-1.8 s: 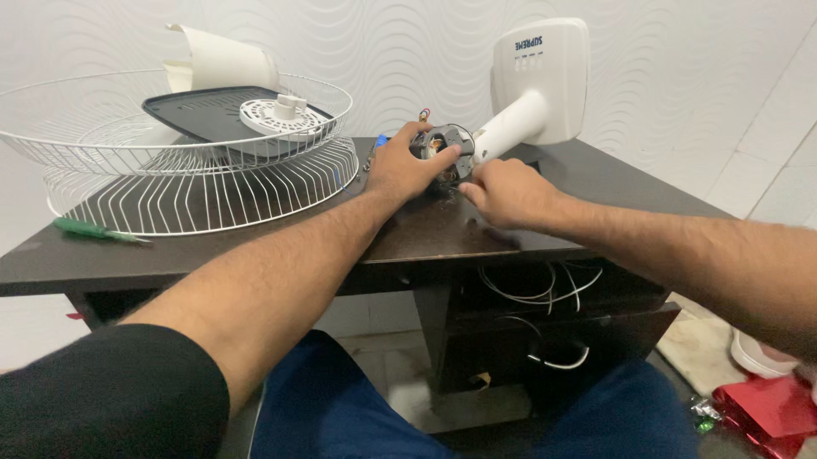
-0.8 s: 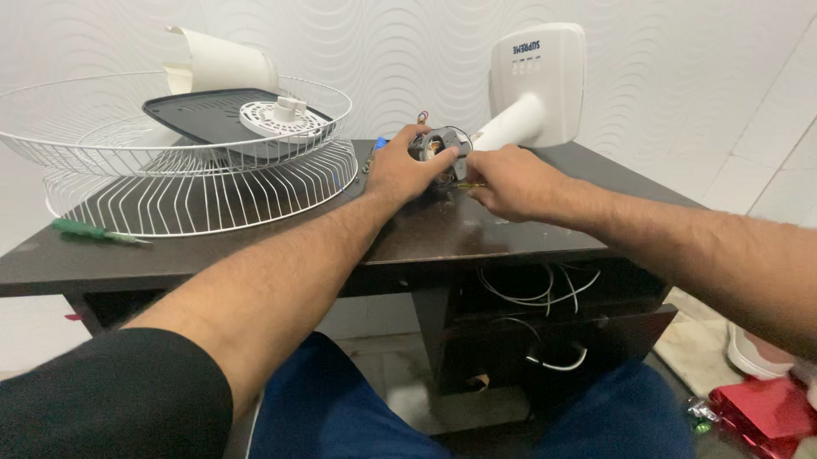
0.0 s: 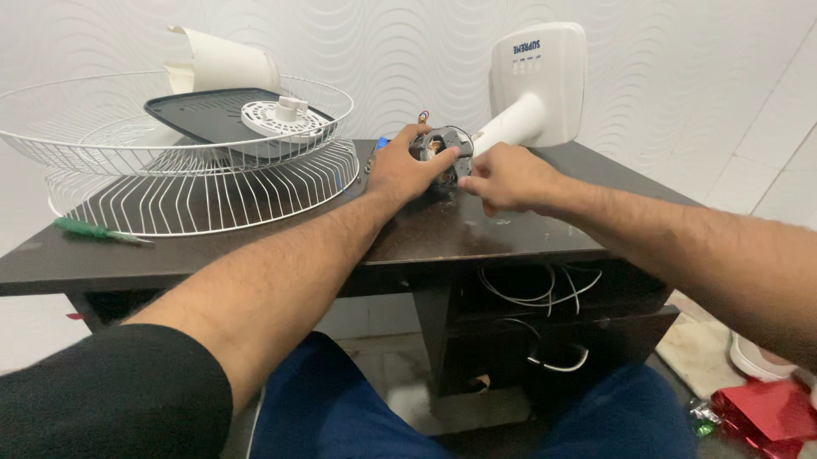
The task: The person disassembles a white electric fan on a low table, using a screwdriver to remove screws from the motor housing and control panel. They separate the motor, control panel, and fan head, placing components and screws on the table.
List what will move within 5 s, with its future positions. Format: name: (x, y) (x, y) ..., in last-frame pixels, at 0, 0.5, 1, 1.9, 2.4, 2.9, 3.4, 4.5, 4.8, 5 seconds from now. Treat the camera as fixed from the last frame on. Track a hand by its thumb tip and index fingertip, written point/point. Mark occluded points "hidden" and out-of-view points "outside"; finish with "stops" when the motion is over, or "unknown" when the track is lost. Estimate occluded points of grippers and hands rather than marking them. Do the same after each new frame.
right hand: (470, 185)/(489, 197) (463, 178)/(481, 186) (466, 194)/(481, 200) (464, 197)/(481, 203) (473, 179)/(482, 201) (466, 175)/(478, 194) (463, 194)/(476, 186) (462, 191)/(478, 195) (456, 194)/(469, 202) (467, 195)/(468, 187)

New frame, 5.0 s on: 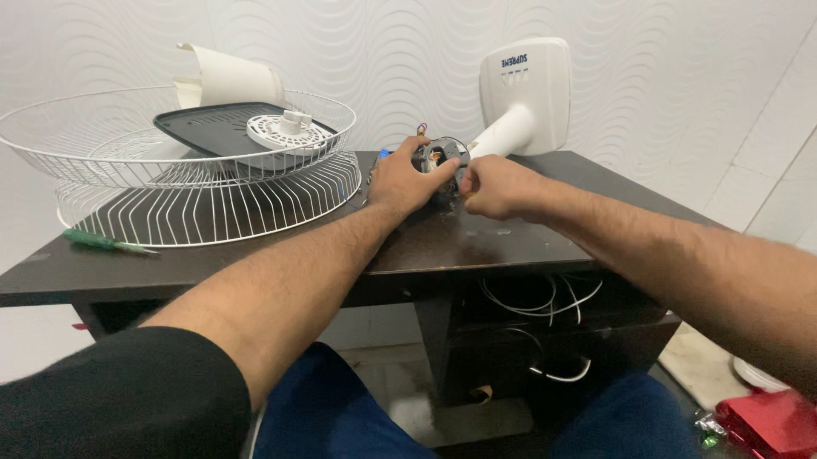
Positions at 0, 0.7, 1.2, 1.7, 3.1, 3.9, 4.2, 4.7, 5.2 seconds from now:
right hand: (469, 205)/(470, 197) (479, 205)/(463, 199) (464, 202)/(480, 196) (468, 207)/(471, 196) (475, 212)/(478, 210) (461, 210)/(466, 222) (464, 202)/(473, 200) (453, 199)/(455, 217) (466, 210)/(466, 197)

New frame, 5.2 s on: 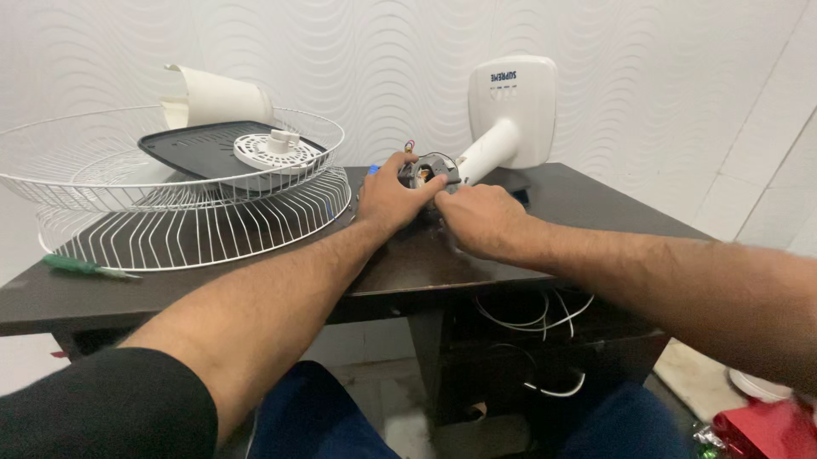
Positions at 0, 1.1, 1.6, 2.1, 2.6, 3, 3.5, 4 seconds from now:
yellow-handled screwdriver: hidden (484, 200) (480, 185) (480, 179) (483, 176) (470, 173) (458, 197) (457, 193)
left hand: (443, 183)/(414, 161) (457, 199)/(419, 148) (448, 210)/(422, 145) (450, 213)/(413, 154) (449, 210)/(413, 153) (446, 210)/(413, 155) (449, 215)/(406, 163) (451, 211)/(407, 160)
right hand: (459, 226)/(458, 213) (478, 211)/(476, 199) (487, 187)/(491, 185) (486, 181)/(491, 178) (483, 180)/(485, 174) (472, 173)/(472, 190) (457, 203)/(461, 197) (454, 198)/(456, 193)

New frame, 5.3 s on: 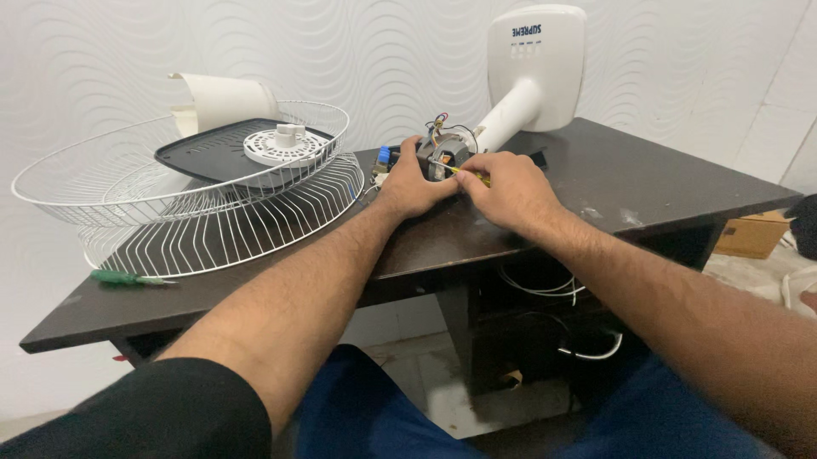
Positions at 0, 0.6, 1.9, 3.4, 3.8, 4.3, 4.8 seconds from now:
left hand: (463, 183)/(414, 136) (463, 184)/(413, 137) (464, 186)/(412, 138) (463, 184)/(409, 137) (459, 187)/(408, 137) (459, 184)/(408, 139) (433, 147)/(415, 141)
right hand: (461, 178)/(465, 175) (463, 175)/(466, 171) (454, 170)/(459, 187) (463, 177)/(469, 159) (442, 162)/(447, 176) (440, 164)/(450, 168) (445, 161)/(453, 168)

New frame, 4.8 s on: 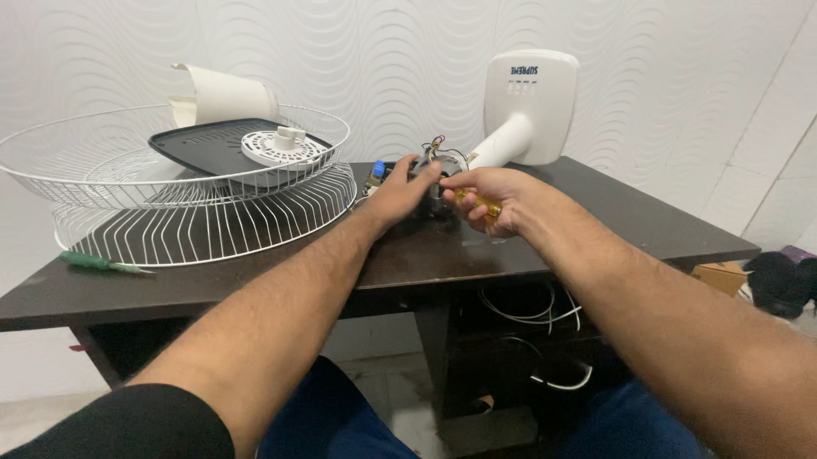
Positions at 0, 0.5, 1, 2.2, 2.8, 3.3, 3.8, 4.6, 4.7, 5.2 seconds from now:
yellow-handled screwdriver: (466, 198) (464, 196) (463, 195) (459, 183) (468, 184) (453, 181) (471, 185) (502, 191) (505, 192) (488, 194)
left hand: (433, 167)/(415, 158) (435, 166)/(415, 156) (427, 184)/(439, 162) (439, 186)/(438, 176) (440, 186)/(437, 173) (441, 187)/(439, 174) (440, 184)/(438, 172) (471, 197)/(424, 145) (465, 187)/(424, 147) (433, 157)/(420, 144)
right hand: (443, 182)/(451, 189) (456, 192)/(456, 184) (456, 184)/(453, 190) (458, 185)/(462, 201) (459, 174)/(458, 191) (455, 184)/(471, 191) (451, 181)/(463, 174) (507, 190)/(508, 204) (508, 195)/(508, 200) (492, 203)/(493, 195)

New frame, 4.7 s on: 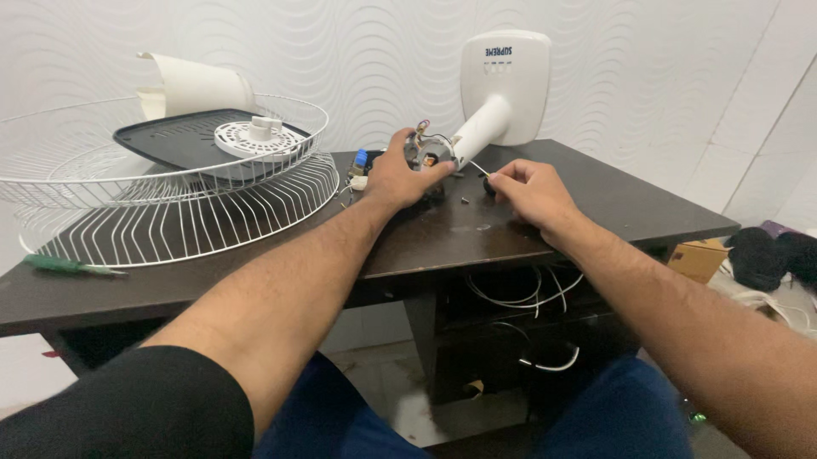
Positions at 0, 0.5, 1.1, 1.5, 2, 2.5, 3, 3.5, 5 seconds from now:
yellow-handled screwdriver: (489, 176) (471, 179) (470, 182) (465, 181) (465, 180) (461, 180) (533, 147) (534, 151) (532, 179)
left hand: (449, 172)/(406, 133) (415, 142)/(402, 129) (422, 149)/(404, 132) (428, 150)/(407, 130) (427, 153)/(404, 136) (431, 157)/(409, 138) (438, 165)/(399, 124) (433, 173)/(402, 123) (375, 104)/(373, 98)
right hand: (492, 178)/(492, 184) (476, 187)/(477, 179) (473, 187)/(474, 180) (471, 184)/(475, 184) (468, 172)/(467, 197) (464, 179)/(470, 194) (530, 148)/(531, 160) (532, 157)/(531, 151) (533, 193)/(545, 166)

